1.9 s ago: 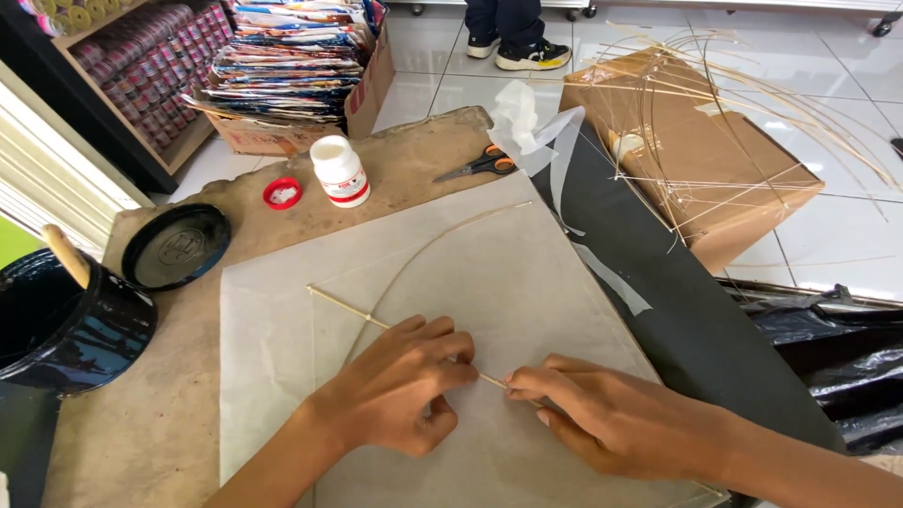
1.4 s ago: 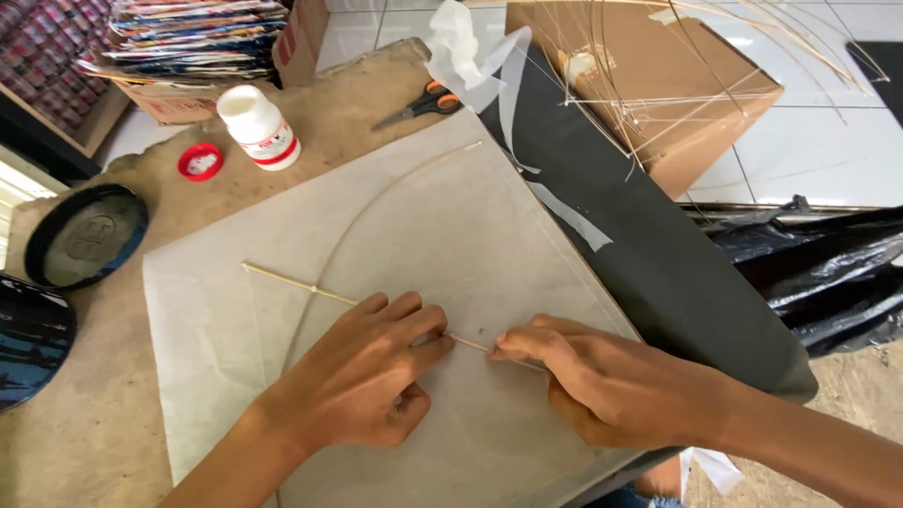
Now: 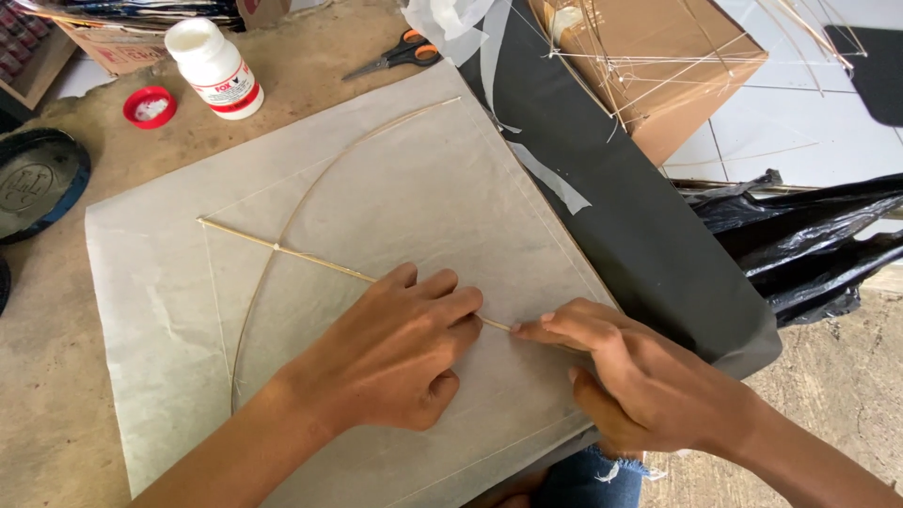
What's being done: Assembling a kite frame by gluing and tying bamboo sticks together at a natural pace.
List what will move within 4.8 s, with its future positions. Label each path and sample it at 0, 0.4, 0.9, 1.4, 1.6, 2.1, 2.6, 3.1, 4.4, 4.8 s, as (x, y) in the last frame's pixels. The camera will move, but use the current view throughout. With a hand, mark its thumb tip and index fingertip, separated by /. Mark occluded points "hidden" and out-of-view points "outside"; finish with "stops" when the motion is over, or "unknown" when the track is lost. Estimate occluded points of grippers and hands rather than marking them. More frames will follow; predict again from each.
bamboo kite frame with string: (350, 272) (360, 274) (370, 278) (373, 279) (373, 276) (384, 276) (384, 275) (388, 273) (379, 272) (368, 275)
left hand: (448, 362)/(457, 337) (464, 364)/(461, 354) (487, 378)/(488, 365) (500, 380)/(500, 364) (506, 385)/(518, 366) (512, 384)/(516, 365) (524, 378)/(521, 366) (537, 376)/(533, 367) (507, 350)/(521, 329) (472, 278)/(474, 288)
right hand: (586, 366)/(541, 323) (605, 362)/(560, 331) (621, 374)/(575, 337) (594, 363)/(543, 281) (595, 362)/(541, 280) (616, 373)/(541, 260) (629, 380)/(549, 272) (637, 374)/(557, 275) (635, 371)/(550, 282) (635, 375)/(541, 287)

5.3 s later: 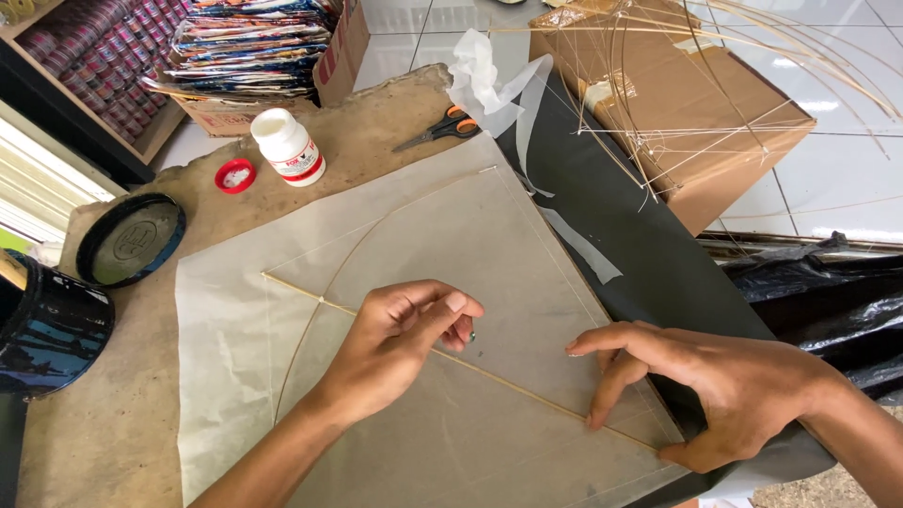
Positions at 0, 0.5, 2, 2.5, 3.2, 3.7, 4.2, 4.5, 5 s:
bamboo kite frame with string: (395, 333) (394, 331) (391, 328) (396, 325) (395, 323) (399, 323) (372, 318) (362, 313) (363, 314)
left hand: (461, 299)/(483, 319) (262, 210)/(247, 193) (203, 178)/(196, 187) (190, 151)/(188, 131) (181, 174)/(173, 178) (229, 228)/(237, 223) (344, 308)/(339, 301) (348, 319)/(350, 316) (342, 309)/(359, 309)
right hand: (664, 455)/(567, 352) (659, 455)/(565, 350) (645, 455)/(570, 334) (639, 421)/(585, 344) (654, 401)/(591, 339) (629, 429)/(573, 353) (514, 378)/(466, 337) (402, 329)/(389, 308) (408, 328)/(384, 321)

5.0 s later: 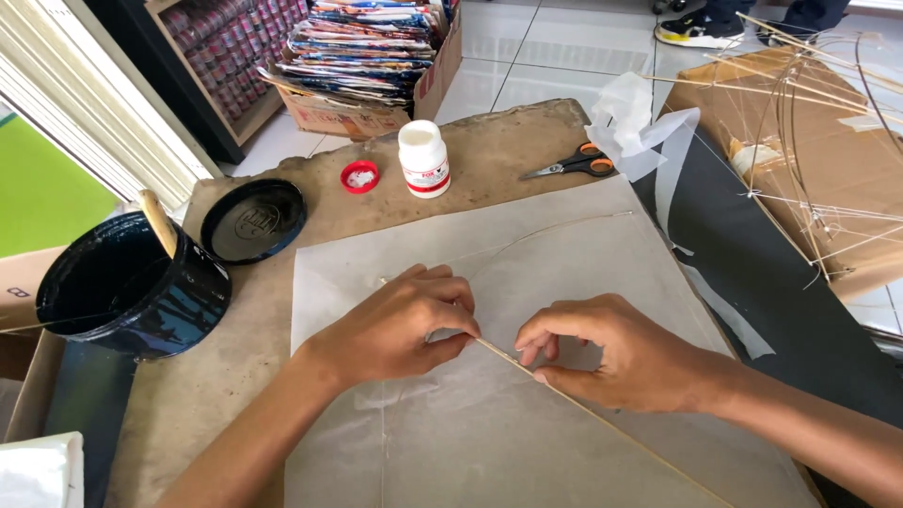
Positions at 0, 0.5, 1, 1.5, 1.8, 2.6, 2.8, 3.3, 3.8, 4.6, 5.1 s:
bamboo kite frame with string: (491, 347) (484, 348) (476, 348) (471, 341) (471, 341) (474, 339) (472, 337) (483, 345) (499, 353) (487, 347) (485, 345)
left hand: (464, 337)/(485, 341) (382, 301)/(407, 288) (338, 301)/(379, 270) (342, 304)/(375, 264) (351, 303)/(378, 251) (368, 305)/(387, 246) (367, 328)/(400, 260) (447, 390)/(476, 322) (444, 402)/(494, 326) (430, 357)/(459, 279) (408, 357)/(442, 289)
right hand: (541, 373)/(519, 362) (530, 366)/(476, 339) (509, 359)/(434, 319) (473, 342)/(400, 302) (467, 339)/(393, 302) (523, 374)/(479, 332) (514, 367)/(473, 328) (512, 374)/(479, 330) (549, 398)/(515, 338) (551, 403)/(516, 372) (543, 404)/(493, 360)

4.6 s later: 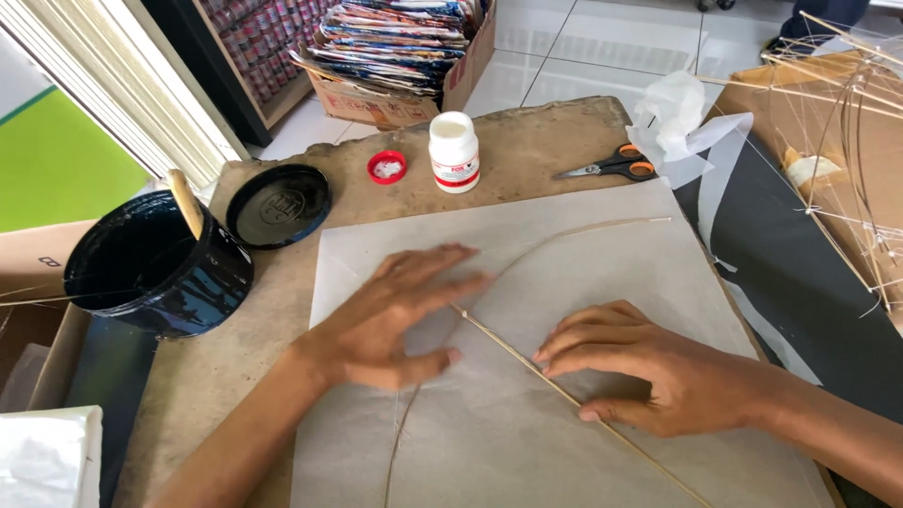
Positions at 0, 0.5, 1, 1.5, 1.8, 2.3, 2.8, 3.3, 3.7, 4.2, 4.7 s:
bamboo kite frame with string: (514, 353) (510, 350) (506, 349) (505, 349) (502, 347) (501, 348) (501, 347) (501, 346) stops
left hand: (453, 359)/(487, 279) (429, 356)/(468, 288) (429, 360)/(462, 279) (395, 290)/(421, 244) (393, 291)/(414, 231) (392, 293)/(409, 228) (392, 294)/(413, 232) (392, 293)/(416, 233) (391, 293)/(414, 235) (393, 294)/(414, 236) (392, 293)/(433, 257)
right hand: (578, 418)/(543, 382) (570, 419)/(518, 367) (512, 367)/(471, 329) (517, 368)/(463, 333) (516, 369)/(463, 333) (513, 365)/(461, 330) (513, 360)/(461, 333) (510, 360)/(460, 335) (508, 356)/(461, 336) (504, 357)/(455, 323) (497, 356)/(452, 321)

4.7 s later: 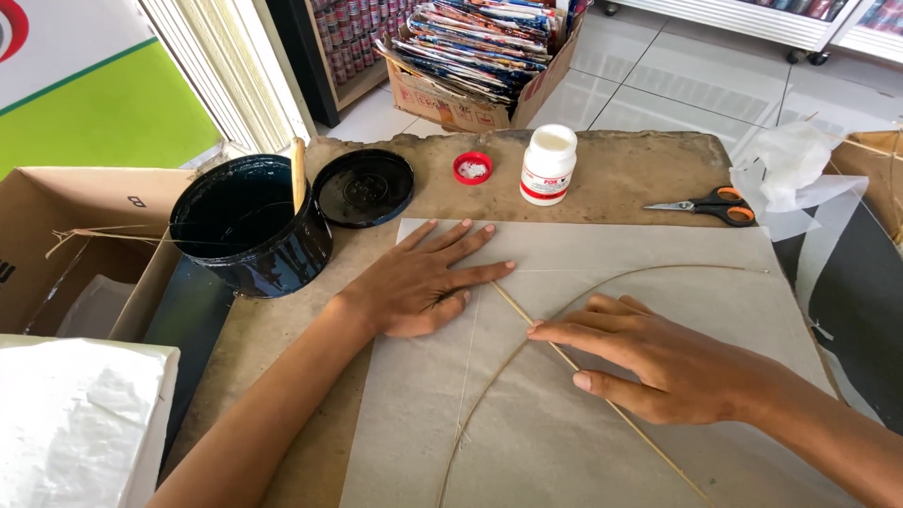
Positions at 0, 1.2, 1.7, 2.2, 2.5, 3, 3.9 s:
bamboo kite frame with string: (573, 363) (588, 375) (594, 383) (601, 387) (602, 390) (602, 394) (585, 385)
left hand: (466, 294)/(511, 265) (528, 359)/(540, 334) (528, 358)/(546, 347) (532, 351)/(555, 342) (531, 355)/(552, 343) (566, 323)/(580, 318) (646, 279)/(648, 287)
right hand: (577, 380)/(529, 335) (589, 366)/(546, 322) (629, 377)/(586, 338) (629, 360)/(591, 326) (666, 312)/(635, 273) (673, 311)/(642, 274) (734, 300)/(691, 262)

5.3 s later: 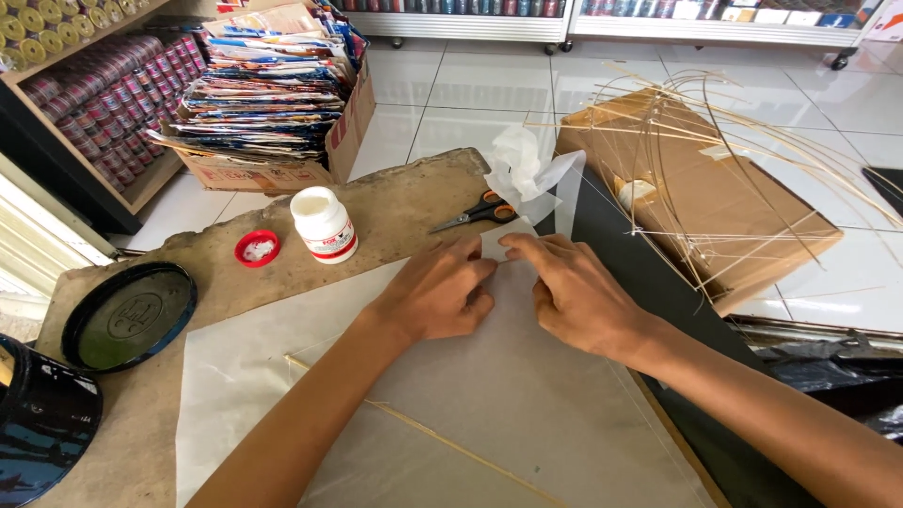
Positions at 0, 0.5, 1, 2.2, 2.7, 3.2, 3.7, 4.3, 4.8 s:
bamboo kite frame with string: (430, 433) (434, 432) (434, 438) (433, 440) (436, 435) (431, 415) stops
left hand: (482, 295)/(476, 291) (478, 294)/(473, 291) (491, 289)/(486, 286) (493, 282)/(496, 282) (483, 296)/(493, 290) (393, 371)/(388, 361) (360, 440)/(356, 416) (359, 448)/(353, 413) (312, 350)/(315, 331)
right hand: (548, 283)/(499, 246) (561, 283)/(516, 239) (562, 279)/(520, 234) (563, 282)/(521, 232) (554, 286)/(510, 238) (499, 333)/(496, 334) (479, 368)/(495, 369) (474, 377)/(491, 370) (409, 313)/(394, 304)

